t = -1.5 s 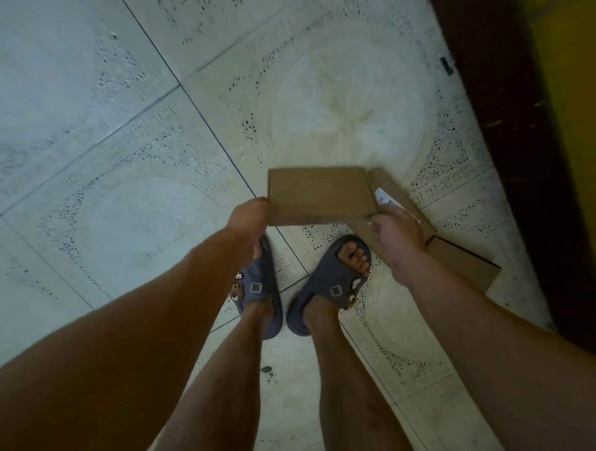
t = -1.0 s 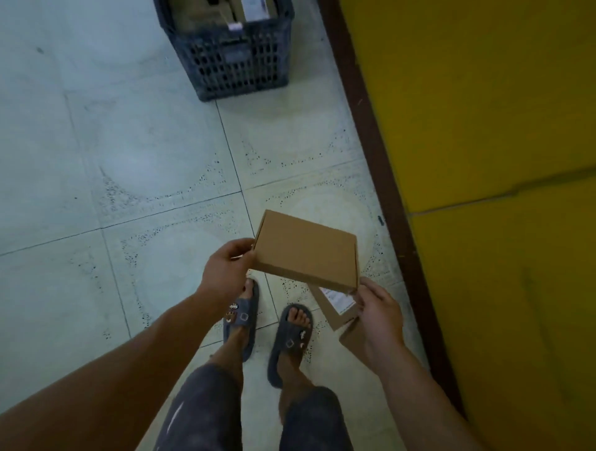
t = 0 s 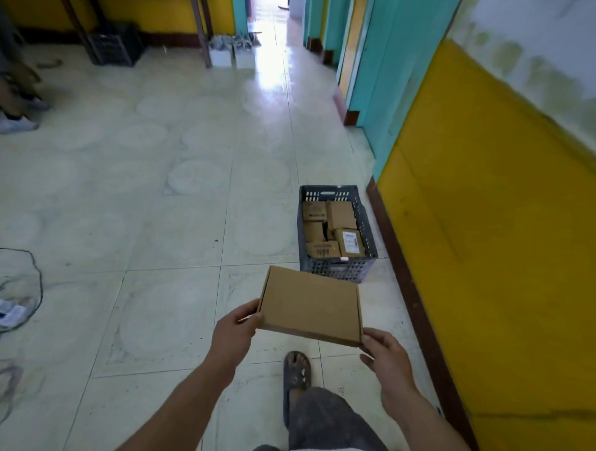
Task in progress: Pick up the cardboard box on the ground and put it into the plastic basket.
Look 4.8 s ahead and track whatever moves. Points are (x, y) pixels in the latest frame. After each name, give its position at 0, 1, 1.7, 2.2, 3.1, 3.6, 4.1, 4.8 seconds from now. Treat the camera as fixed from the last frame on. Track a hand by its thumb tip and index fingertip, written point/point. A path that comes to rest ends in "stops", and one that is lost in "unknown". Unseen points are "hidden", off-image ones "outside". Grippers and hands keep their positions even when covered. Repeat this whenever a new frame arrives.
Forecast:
plain brown cardboard box: (311, 305) (305, 169) (314, 171) (325, 194) (344, 214) stops
left hand: (260, 314)/(265, 297) (277, 139)/(284, 137) (303, 143)/(307, 145) (315, 175)/(320, 175) (335, 196)/(334, 200) (331, 179)/(333, 182) (351, 139)/(356, 147) (333, 239)/(338, 251)
right hand: (365, 337)/(361, 331) (322, 175)/(322, 172) (313, 171)/(316, 169) (323, 193)/(327, 191) (335, 214)/(335, 219) (334, 200)/(336, 198) (334, 167)/(339, 172) (287, 265)/(295, 268)

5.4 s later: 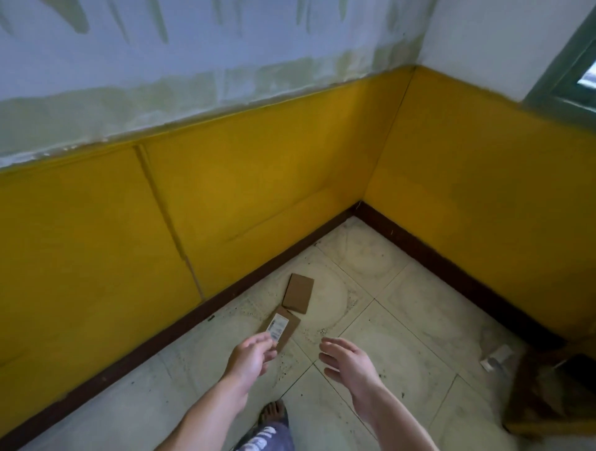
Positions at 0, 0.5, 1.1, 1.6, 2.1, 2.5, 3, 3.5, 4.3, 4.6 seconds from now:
flat cardboard box with white shipping label: (278, 327) (278, 327) (278, 327) (277, 328) (281, 328) (288, 302) (262, 297) outside outside outside
left hand: (267, 340)/(273, 333) (293, 283)/(295, 281) (294, 313)/(292, 315) (274, 349)/(265, 355) (279, 348)/(277, 350) (286, 319)/(279, 317) (283, 328)/(267, 322) outside unknown
right hand: (325, 344)/(320, 338) (345, 278)/(339, 278) (319, 292)/(320, 293) (297, 318)/(296, 313) (301, 317)/(297, 319) (313, 289)/(308, 287) (297, 261)/(289, 261) (170, 433)/(151, 447) outside outside

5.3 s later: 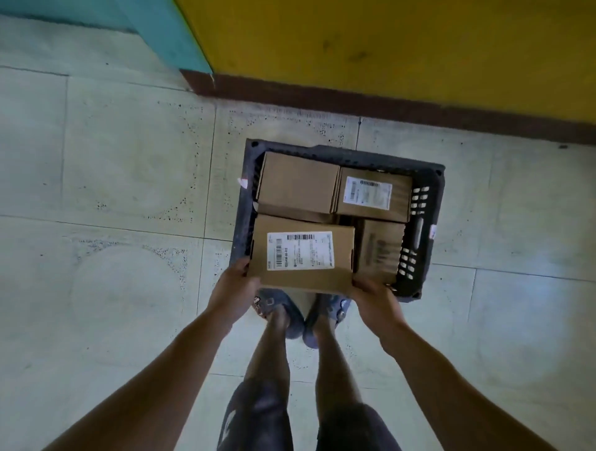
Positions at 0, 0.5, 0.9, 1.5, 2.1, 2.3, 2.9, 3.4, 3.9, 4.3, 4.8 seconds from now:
flat cardboard box with white shipping label: (302, 255) (293, 243) (287, 242) stops
left hand: (263, 270)/(269, 265) (272, 254)/(272, 249) (264, 255)/(265, 253) (371, 302)/(371, 286) outside outside outside outside outside outside outside
right hand: (346, 283)/(339, 287) (325, 270)/(321, 271) (325, 267)/(322, 270) (468, 326)/(455, 314) outside outside outside outside outside outside outside

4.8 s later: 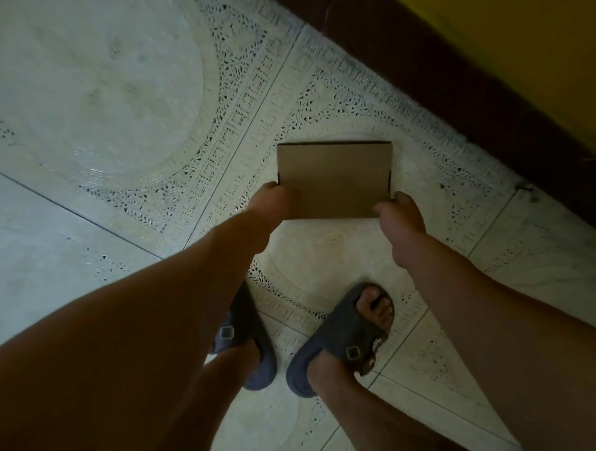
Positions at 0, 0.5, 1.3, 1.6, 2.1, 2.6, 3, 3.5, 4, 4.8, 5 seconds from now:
plain brown cardboard box: (334, 179) (311, 210) hidden hidden hidden hidden hidden hidden hidden outside outside
left hand: (294, 194)/(291, 194) (211, 269)/(217, 218) unknown
right hand: (378, 205)/(387, 193) (413, 269)/(409, 232) unknown

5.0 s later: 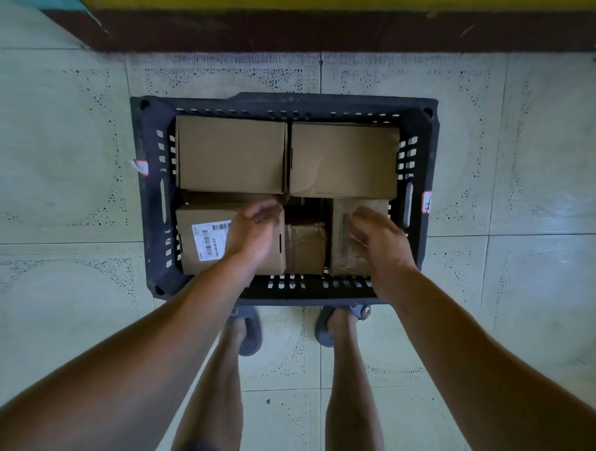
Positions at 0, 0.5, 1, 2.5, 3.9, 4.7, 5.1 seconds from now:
flat cardboard box with white shipping label: (222, 239) (222, 239) (222, 239) (280, 245) stops
left hand: (276, 215)/(280, 201) (226, 224)/(232, 209) (227, 195)/(234, 157) (287, 245)/(284, 209) (229, 236)/(212, 211) (237, 188)/(249, 153) (199, 227)/(214, 198)
right hand: (353, 224)/(347, 211) (299, 252)/(301, 227) (318, 203)/(316, 165) (331, 228)/(331, 201) (328, 244)/(362, 216) (311, 190)/(306, 160) (346, 234)/(350, 202)

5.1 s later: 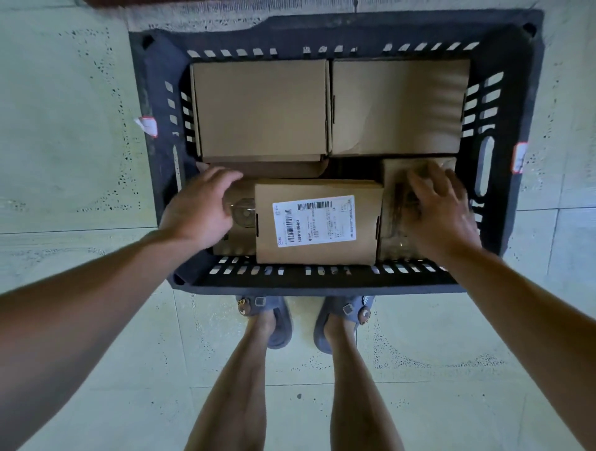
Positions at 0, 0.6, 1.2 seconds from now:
left hand: (223, 204)/(239, 167) (264, 205)/(275, 167) (296, 167)/(284, 130)
right hand: (404, 207)/(408, 166) (404, 221)/(400, 178) (388, 180)/(365, 135)

